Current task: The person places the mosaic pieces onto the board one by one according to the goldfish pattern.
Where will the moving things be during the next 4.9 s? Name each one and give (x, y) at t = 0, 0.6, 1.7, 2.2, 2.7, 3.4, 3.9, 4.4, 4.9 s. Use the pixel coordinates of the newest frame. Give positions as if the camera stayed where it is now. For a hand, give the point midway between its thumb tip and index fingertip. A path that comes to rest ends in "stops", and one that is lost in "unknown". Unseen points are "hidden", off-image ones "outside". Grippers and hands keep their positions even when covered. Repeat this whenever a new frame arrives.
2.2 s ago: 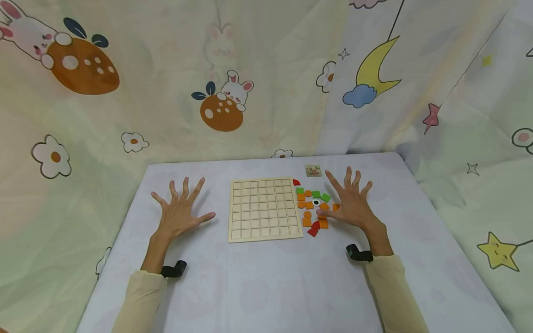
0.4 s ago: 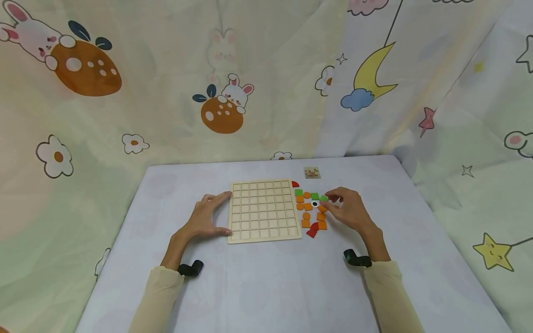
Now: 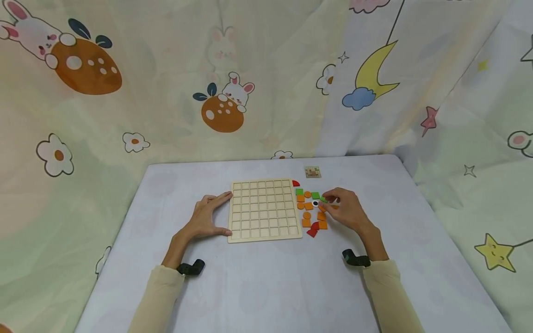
orange round mosaic piece: (306, 216) (306, 216) (307, 216) (308, 216) (308, 215) (307, 215) (304, 215) (297, 213) (293, 213)
right hand: (323, 203) (313, 213) (309, 216) (309, 217) (310, 217) (308, 216) (305, 217) (299, 214) (293, 214)

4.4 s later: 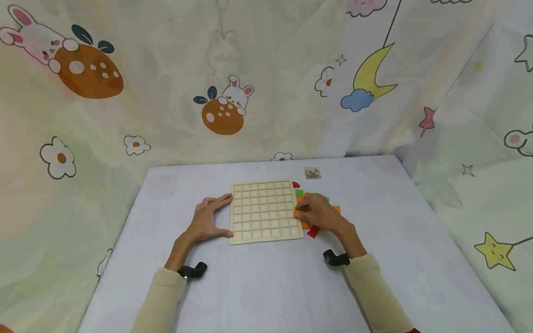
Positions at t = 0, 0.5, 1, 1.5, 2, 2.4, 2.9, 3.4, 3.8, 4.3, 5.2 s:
orange round mosaic piece: (297, 214) (293, 214) (289, 215) (285, 216) (282, 215) (278, 216) (275, 217) (273, 218) (268, 217) (261, 218) (251, 218)
right hand: (299, 215) (293, 215) (289, 216) (285, 216) (282, 216) (278, 217) (276, 218) (274, 218) (268, 219) (262, 218) (251, 219)

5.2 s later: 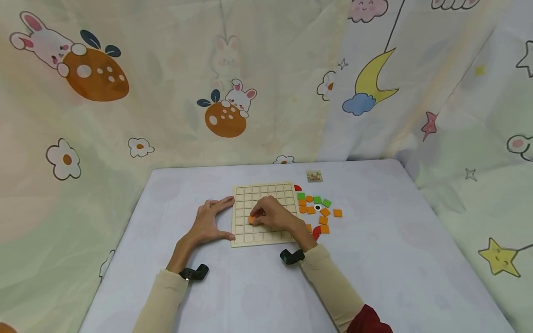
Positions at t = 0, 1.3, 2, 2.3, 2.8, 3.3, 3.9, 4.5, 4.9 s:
orange round mosaic piece: (252, 220) (241, 221) stops
right hand: (252, 222) (240, 221) (239, 221) (239, 221) (239, 221) (239, 221) (246, 218) (262, 212) (273, 209)

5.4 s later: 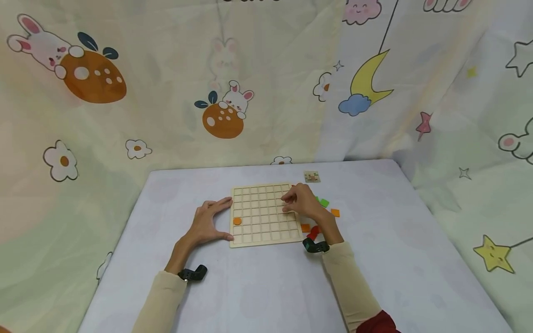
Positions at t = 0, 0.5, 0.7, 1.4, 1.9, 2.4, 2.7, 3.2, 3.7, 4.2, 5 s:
orange round mosaic piece: (300, 210) (300, 210) (300, 210) (301, 210) (301, 210) (301, 211) (301, 210) (300, 209) (297, 208) (294, 207) (290, 208)
right hand: (284, 205) (295, 205) (298, 206) (301, 210) (300, 210) (301, 211) (302, 211) (302, 209) (299, 207) (296, 209) (290, 208)

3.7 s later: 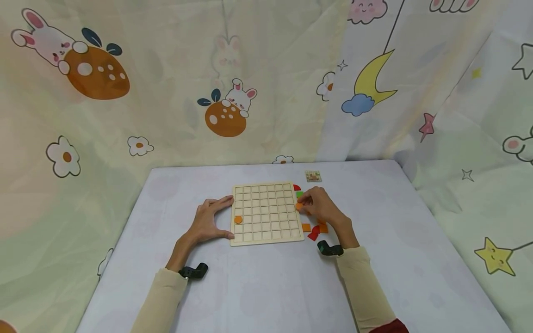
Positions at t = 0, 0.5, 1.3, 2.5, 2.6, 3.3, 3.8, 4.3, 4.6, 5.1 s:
orange round mosaic piece: (299, 207) (296, 207) (291, 207) (281, 206) (280, 206) (271, 207) (268, 206) (267, 206) (264, 206) (258, 207)
right hand: (300, 207) (298, 208) (291, 208) (281, 207) (280, 207) (271, 208) (268, 208) (266, 207) (264, 207) (258, 207)

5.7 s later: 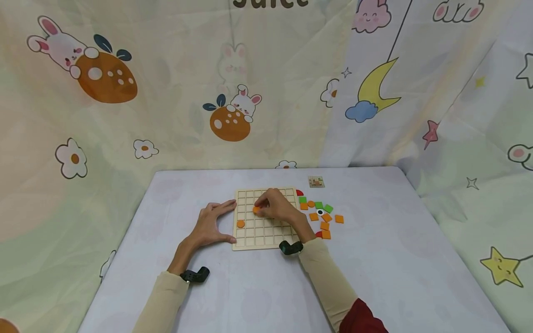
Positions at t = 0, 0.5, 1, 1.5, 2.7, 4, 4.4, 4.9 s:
orange round mosaic piece: (257, 211) (252, 210) (245, 209) stops
right hand: (256, 210) (252, 210) (245, 210) (243, 210) (241, 209) (241, 207) (247, 202) (258, 202)

